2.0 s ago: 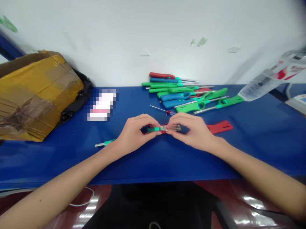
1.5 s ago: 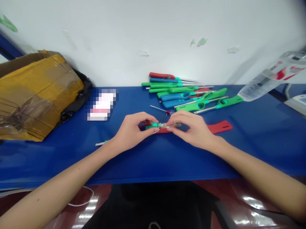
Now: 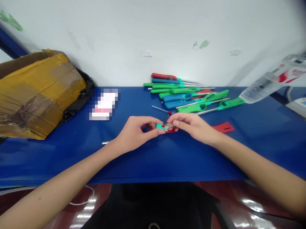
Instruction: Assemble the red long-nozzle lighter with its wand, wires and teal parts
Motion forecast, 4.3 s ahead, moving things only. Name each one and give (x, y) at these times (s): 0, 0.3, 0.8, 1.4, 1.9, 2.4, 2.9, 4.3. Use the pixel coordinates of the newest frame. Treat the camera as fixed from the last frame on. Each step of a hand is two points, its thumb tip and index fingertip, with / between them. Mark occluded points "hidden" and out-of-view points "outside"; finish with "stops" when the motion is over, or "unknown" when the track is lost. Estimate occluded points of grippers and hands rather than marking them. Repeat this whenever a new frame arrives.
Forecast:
red long-nozzle lighter body with wand and wires: (167, 128) (167, 129) (166, 128) (166, 129) (165, 128) (165, 128) (165, 128) (160, 128)
small teal trigger piece: (159, 127) (158, 126) (156, 124) (152, 124) (151, 121) (152, 124) (151, 124) (147, 128)
left hand: (164, 131)/(164, 126) (163, 130)/(162, 126) (161, 127)/(159, 123) (159, 125)/(156, 126) (156, 124)/(154, 122) (156, 127)/(156, 124) (155, 128)/(156, 124) (150, 137)/(150, 123)
right hand: (171, 122)/(167, 124) (171, 121)/(167, 123) (173, 118)/(169, 124) (176, 113)/(172, 126) (173, 118)/(168, 118) (174, 117)/(168, 118) (173, 118)/(169, 120) (174, 127)/(167, 122)

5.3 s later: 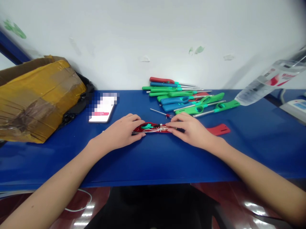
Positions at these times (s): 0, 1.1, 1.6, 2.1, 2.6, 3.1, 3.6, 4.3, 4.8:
small teal trigger piece: (147, 127) (146, 126) (148, 124) (148, 128) (148, 126) (149, 125) (151, 124) stops
left hand: (145, 134)/(148, 124) (141, 135)/(146, 124) (138, 133)/(146, 130) (137, 133)/(144, 132) (136, 131)/(142, 129) (136, 130)/(144, 129) (143, 130)/(148, 128) (146, 133)/(147, 126) (141, 128)/(144, 126)

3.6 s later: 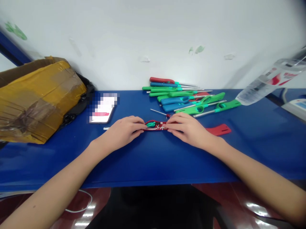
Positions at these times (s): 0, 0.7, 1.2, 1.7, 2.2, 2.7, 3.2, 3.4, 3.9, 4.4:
red long-nozzle lighter body with wand and wires: (158, 127) (158, 125) (157, 125) (157, 127) (157, 126) (154, 127) (152, 128) stops
right hand: (169, 130)/(163, 129) (170, 128)/(162, 128) (169, 129)/(165, 126) (169, 129)/(165, 126) (169, 129)/(164, 126) (161, 131)/(157, 129) (156, 128)/(156, 131) (155, 128)/(158, 129) (156, 131)/(154, 130) (156, 130)/(154, 132)

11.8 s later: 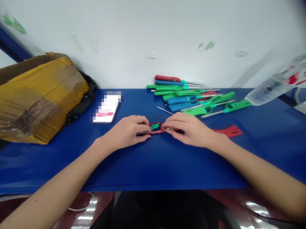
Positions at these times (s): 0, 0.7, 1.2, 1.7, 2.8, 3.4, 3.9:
red long-nozzle lighter body with wand and wires: (161, 129) (162, 129) (162, 128) (161, 129) (165, 128) (166, 123) (168, 118)
left hand: (149, 134)/(151, 133) (148, 134)/(151, 134) (145, 134)/(148, 134) (123, 123)/(125, 117) (115, 132)/(115, 131) (108, 122)/(109, 118) (114, 128)/(116, 124)
right hand: (169, 131)/(162, 129) (175, 131)/(171, 129) (174, 131)/(172, 129) (176, 131)/(173, 128) (174, 131)/(169, 120) (177, 125)/(171, 119) (179, 121)/(174, 113)

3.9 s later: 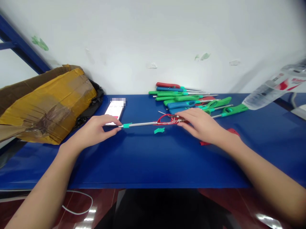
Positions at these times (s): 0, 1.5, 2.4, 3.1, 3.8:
left hand: (119, 130)/(121, 127) (145, 123)/(149, 116) (134, 121)/(135, 119) (135, 117)/(136, 122) (136, 123)/(139, 120)
right hand: (179, 124)/(174, 117) (175, 132)/(177, 122) (180, 123)/(178, 116) (186, 118)/(183, 117) (186, 121)/(183, 117)

